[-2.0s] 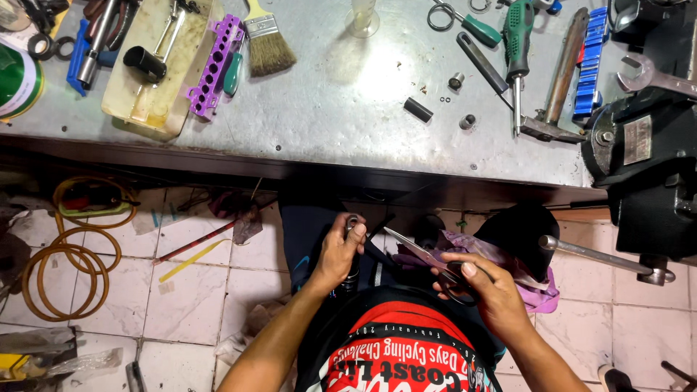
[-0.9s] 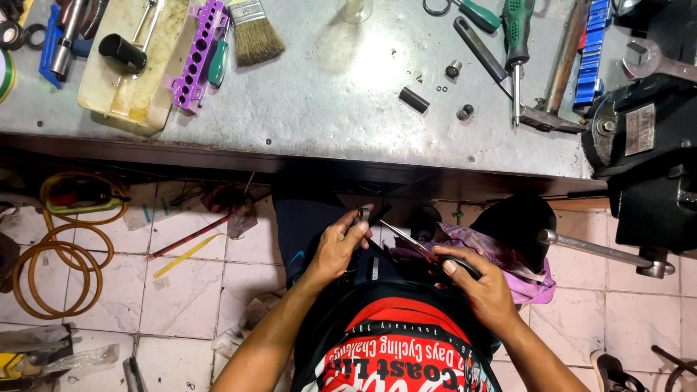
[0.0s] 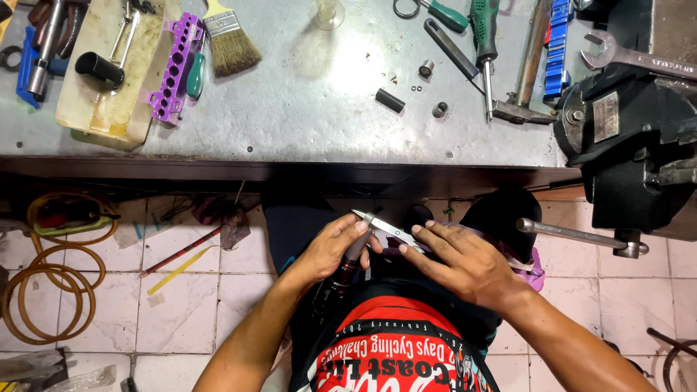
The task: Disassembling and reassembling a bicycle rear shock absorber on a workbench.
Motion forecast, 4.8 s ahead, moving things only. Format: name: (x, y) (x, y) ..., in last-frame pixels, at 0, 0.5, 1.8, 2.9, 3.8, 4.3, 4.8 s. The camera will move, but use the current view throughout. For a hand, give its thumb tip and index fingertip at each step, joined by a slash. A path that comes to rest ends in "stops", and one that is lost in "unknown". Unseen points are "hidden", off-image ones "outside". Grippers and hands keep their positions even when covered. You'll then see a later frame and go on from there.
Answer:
black-handled scissors: (405, 237) (399, 229) (390, 240) (480, 88) (468, 77) stops
dark metal sleeve: (390, 100) (390, 100) (390, 100) (390, 100) (396, 212) (383, 224) (385, 237)
left hand: (365, 225)/(376, 234) (370, 223)/(377, 226) (351, 218)/(370, 223) (341, 223)/(343, 221) (349, 226)/(352, 210) (358, 226)/(377, 213) (364, 228)/(385, 222)
right hand: (423, 264)/(406, 249) (416, 254)/(402, 243) (413, 260)/(395, 245) (480, 102)/(491, 43) (403, 225)/(404, 210) (389, 236)/(396, 232) (393, 249)/(400, 243)

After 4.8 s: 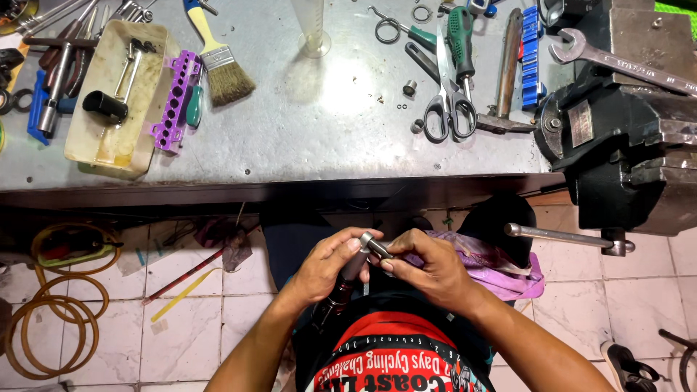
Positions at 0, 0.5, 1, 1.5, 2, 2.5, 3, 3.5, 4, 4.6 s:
bicycle rear shock absorber: (340, 294) (355, 295) (364, 291) (384, 297) (385, 300) (390, 290) (386, 292) (392, 286) (359, 259) (340, 241)
dark metal sleeve: (379, 249) (391, 277) (392, 273) (404, 296) (403, 298) (397, 273) (392, 273) (393, 273) (371, 246) (358, 230)
small flanged metal bushing: (417, 126) (417, 126) (417, 126) (417, 126) (417, 126) (417, 126) (417, 126) (417, 126) (417, 126) (377, 212)
left hand: (358, 241)/(378, 235) (376, 262)/(387, 273) (383, 260)/(391, 274) (418, 334)/(395, 276) (415, 315)/(394, 283) (397, 300)/(394, 288) (396, 296)/(389, 254) (396, 293)/(392, 261) (380, 257)/(373, 231) (357, 244)/(355, 213)
right hand: (386, 260)/(393, 253) (389, 296)/(376, 255) (389, 295)/(380, 260) (405, 315)/(387, 265) (403, 304)/(390, 271) (399, 294)/(393, 261) (398, 290)/(398, 286) (400, 288)/(399, 290) (414, 219)/(412, 209) (383, 214)/(385, 200)

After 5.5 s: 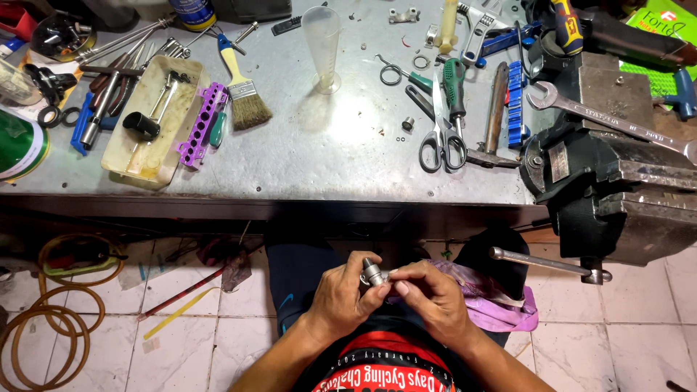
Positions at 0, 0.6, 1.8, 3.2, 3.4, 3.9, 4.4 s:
bicycle rear shock absorber: (366, 284) (345, 295) (355, 288) (367, 250) (375, 266) (373, 279) (368, 273)
small flanged metal bushing: (408, 124) hidden (369, 233) hidden hidden hidden hidden
left hand: (388, 286)/(376, 261) (343, 249)/(354, 233) (359, 263)/(361, 232) (305, 252)/(304, 223) (320, 287)/(320, 250) (342, 287)/(339, 258) (343, 244)/(359, 212)
right hand: (399, 287)/(391, 278) (409, 129)/(413, 113) (377, 240)/(374, 234) (408, 273)/(408, 236) (410, 284)/(410, 243) (394, 304)/(394, 271) (378, 311)/(379, 288)

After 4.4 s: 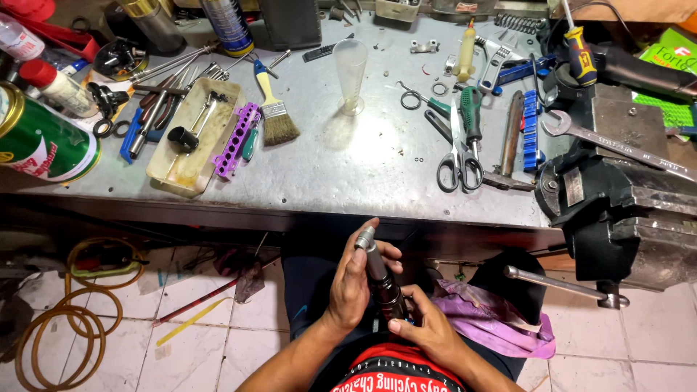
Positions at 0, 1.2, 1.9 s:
bicycle rear shock absorber: (383, 283) (384, 281) (375, 267)
left hand: (362, 251)/(378, 223) (362, 235)/(381, 224) (317, 261)/(329, 251)
right hand: (392, 322)/(393, 301) (389, 323)/(387, 298) (417, 293)/(424, 259)

